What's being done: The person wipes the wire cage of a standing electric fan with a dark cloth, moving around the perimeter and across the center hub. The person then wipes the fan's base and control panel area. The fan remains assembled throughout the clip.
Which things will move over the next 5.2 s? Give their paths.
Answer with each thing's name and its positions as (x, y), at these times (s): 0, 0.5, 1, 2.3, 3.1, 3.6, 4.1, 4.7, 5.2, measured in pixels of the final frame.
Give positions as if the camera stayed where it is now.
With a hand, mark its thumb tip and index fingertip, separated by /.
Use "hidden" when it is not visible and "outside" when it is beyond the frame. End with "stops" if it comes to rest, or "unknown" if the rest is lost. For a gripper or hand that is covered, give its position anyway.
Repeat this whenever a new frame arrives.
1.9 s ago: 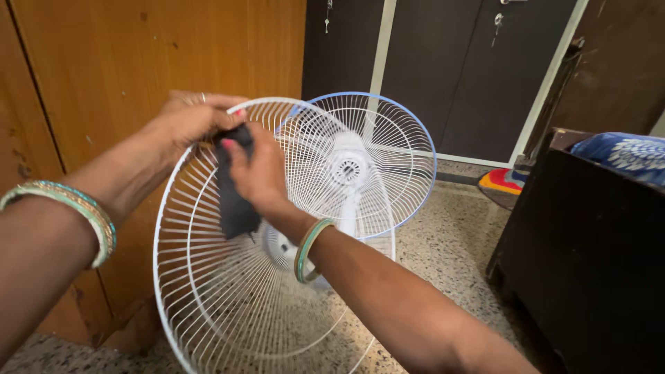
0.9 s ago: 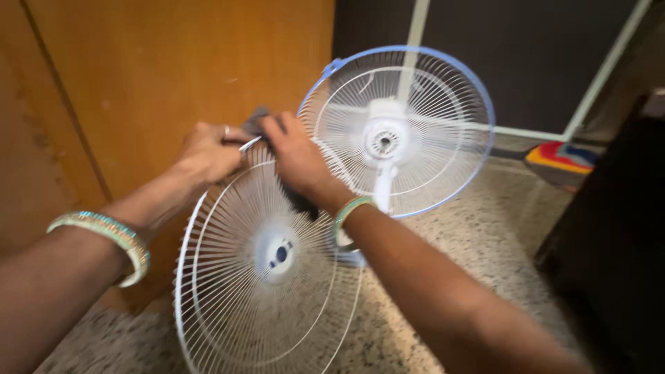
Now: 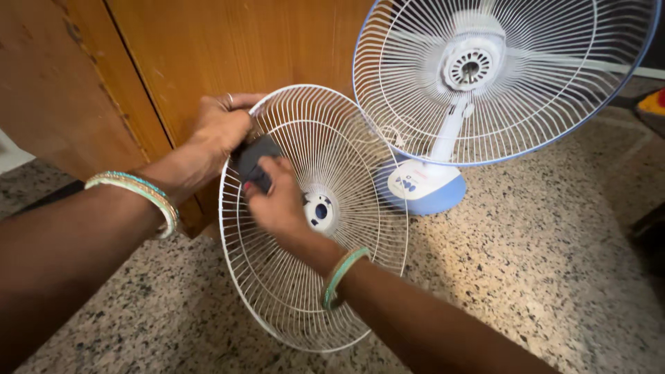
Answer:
white wire fan grille: (319, 212) (317, 209) (327, 199) (362, 205) (347, 212) (345, 231) (341, 238) (358, 249) (358, 250)
dark cloth: (256, 161) (232, 232) (236, 199) (283, 280) (287, 156) (283, 209) (251, 193) (287, 185) (271, 198)
left hand: (253, 124)/(267, 100) (245, 127)/(257, 101) (253, 120)/(265, 94) (295, 104)/(308, 86) (280, 123)/(289, 96) (272, 145)/(279, 124) (266, 152)/(275, 133) (286, 162)/(294, 145) (285, 164)/(291, 148)
right hand: (249, 183)/(259, 158) (229, 242)/(232, 220) (210, 200)/(243, 190) (281, 319)/(285, 290) (287, 154)/(313, 133) (285, 234)/(286, 211) (264, 209)/(262, 189) (288, 195)/(288, 182) (282, 207)/(278, 187)

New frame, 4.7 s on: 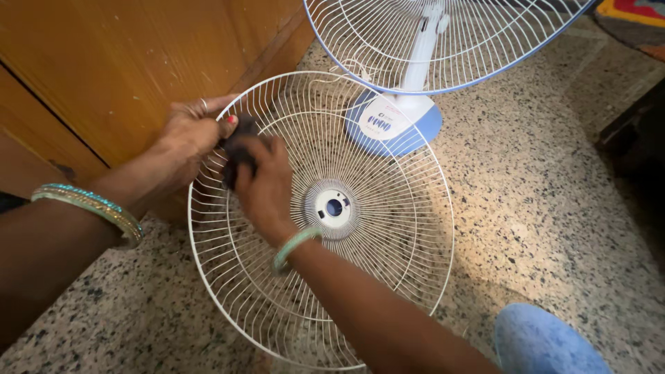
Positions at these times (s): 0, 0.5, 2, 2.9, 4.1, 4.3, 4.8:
white wire fan grille: (332, 208) (333, 209) (342, 214) (338, 215) (354, 210) (352, 207) (340, 196)
dark cloth: (239, 149) (221, 167) (263, 189) (319, 187) (260, 168) (250, 182) (239, 224)
left hand: (233, 121)/(239, 99) (234, 124)/(238, 104) (245, 153)/(238, 127) (236, 154)/(235, 133) (253, 153)/(254, 131) (255, 145)/(253, 125) (249, 127)/(260, 120)
right hand: (242, 161)/(239, 144) (237, 175)/(227, 153) (273, 193)/(265, 178) (323, 195)/(321, 177) (265, 184)/(263, 166) (235, 195)/(245, 176) (230, 258)/(250, 215)

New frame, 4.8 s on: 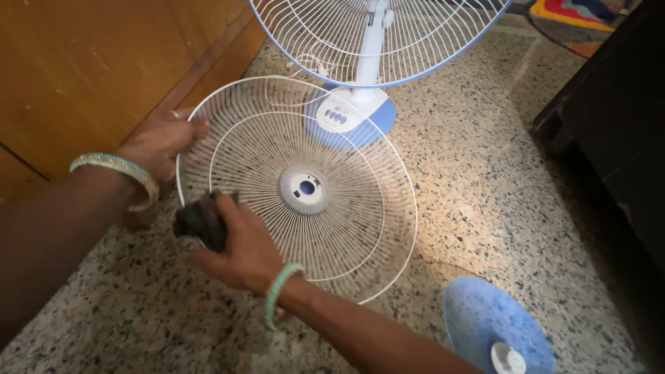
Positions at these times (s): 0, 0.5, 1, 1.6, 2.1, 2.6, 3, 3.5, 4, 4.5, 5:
white wire fan grille: (306, 188) (311, 197) (311, 212) (326, 213) (323, 216) (323, 214) (321, 211) (308, 221) (292, 225) (249, 241) (162, 307)
dark cloth: (203, 220) (191, 193) (214, 243) (219, 224) (228, 219) (225, 247) (223, 238) (205, 281) (185, 267) (132, 320) outside
left hand: (209, 123)/(220, 116) (208, 121)/(214, 135) (202, 154)/(217, 161) (213, 205)/(205, 206) (192, 223)/(200, 238) (209, 242)/(199, 252) (208, 248)/(206, 253) (179, 252)/(175, 253) (155, 267)/(156, 271) (93, 293)/(91, 294) outside
right hand: (196, 254)/(214, 211) (173, 231)/(204, 190) (212, 269)/(224, 238) (225, 235)/(230, 207) (242, 227)/(236, 200) (243, 269)/(231, 247) (244, 252)/(235, 234) (236, 297)/(214, 293) (213, 257)/(199, 242) (155, 315)/(132, 299) outside

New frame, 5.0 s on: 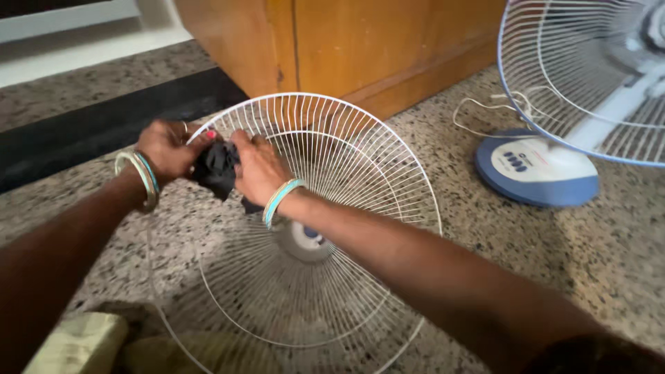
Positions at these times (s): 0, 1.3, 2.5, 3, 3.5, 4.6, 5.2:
white wire fan grille: (310, 232) (142, 155) (257, 150) (242, 149) (247, 146) (244, 152) (275, 141)
dark cloth: (217, 168) outside (205, 32) (324, 56) (191, 34) (206, 41) (284, 18)
left hand: (209, 140)/(207, 138) outside (181, 5)/outside (148, 12)/outside (167, 13)/outside (154, 18)/outside (186, 21)/outside
right hand: (236, 171)/(235, 141) outside (230, 2)/outside (346, 46)/(331, 10) (231, 15)/outside (241, 1)/outside outside

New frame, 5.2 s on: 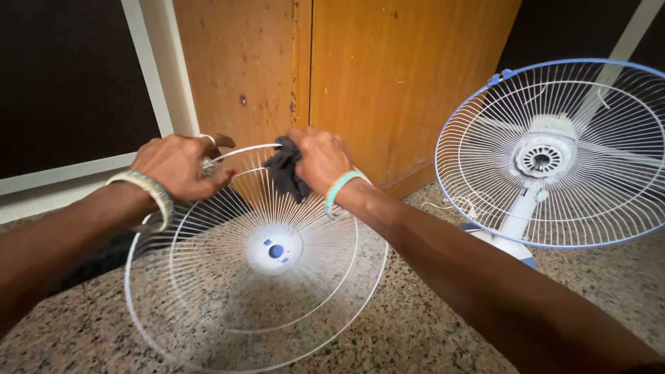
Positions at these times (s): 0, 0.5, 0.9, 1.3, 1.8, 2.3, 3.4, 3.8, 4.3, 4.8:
white wire fan grille: (275, 251) (292, 241) (289, 242) (286, 245) (285, 250) (288, 234) (279, 230) (269, 242) (272, 230) (251, 224)
dark cloth: (286, 169) (273, 170) (316, 165) (247, 181) (323, 173) (268, 166) (300, 157) (264, 168) (269, 143) (295, 132)
left hand: (223, 174)/(220, 149) (239, 164)/(252, 144) (235, 164)/(250, 151) (228, 175)/(232, 165) (229, 172)/(235, 157) (250, 160)/(244, 153) (218, 171)/(226, 160) (236, 160)/(231, 154) (224, 132)/(216, 136) (170, 126)/(163, 134)
right hand: (304, 159)/(294, 142) (296, 156)/(277, 139) (329, 158)/(321, 135) (272, 163)/(251, 137) (337, 161)/(326, 142) (286, 151)/(270, 135) (312, 141)/(299, 123) (282, 158)/(261, 134) (293, 133)/(268, 101) (314, 130)/(312, 99)

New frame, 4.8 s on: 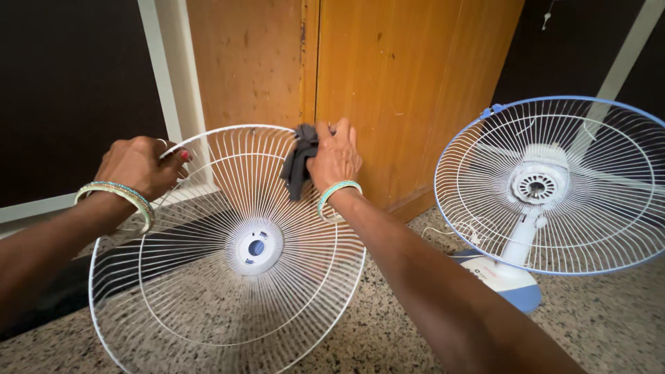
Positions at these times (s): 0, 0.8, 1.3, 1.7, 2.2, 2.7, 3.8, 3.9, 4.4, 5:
white wire fan grille: (256, 247) (278, 221) (276, 207) (278, 211) (275, 216) (242, 228) (224, 191) (219, 197) (224, 199) (206, 203)
dark cloth: (299, 160) (178, 213) (182, 198) (150, 235) (192, 169) (234, 147) (152, 131) (195, 119) (236, 172) (169, 248)
left hand: (185, 155)/(178, 163) (168, 144)/(168, 153) (162, 133)/(158, 143) (161, 133)/(151, 138) (158, 130)/(157, 146) (119, 137)/(115, 148) (77, 101)/(74, 111) (77, 105)/(57, 108) (72, 117)/(56, 130) (66, 107)/(48, 109)
right hand: (317, 159)/(315, 130) (215, 242)/(187, 213) (205, 199)/(191, 164) (179, 246)/(146, 218) (220, 166)/(189, 144) (246, 151)/(238, 118) (181, 139)/(149, 112) (217, 128)/(196, 99) (252, 178)/(242, 150) (205, 257)/(167, 244)

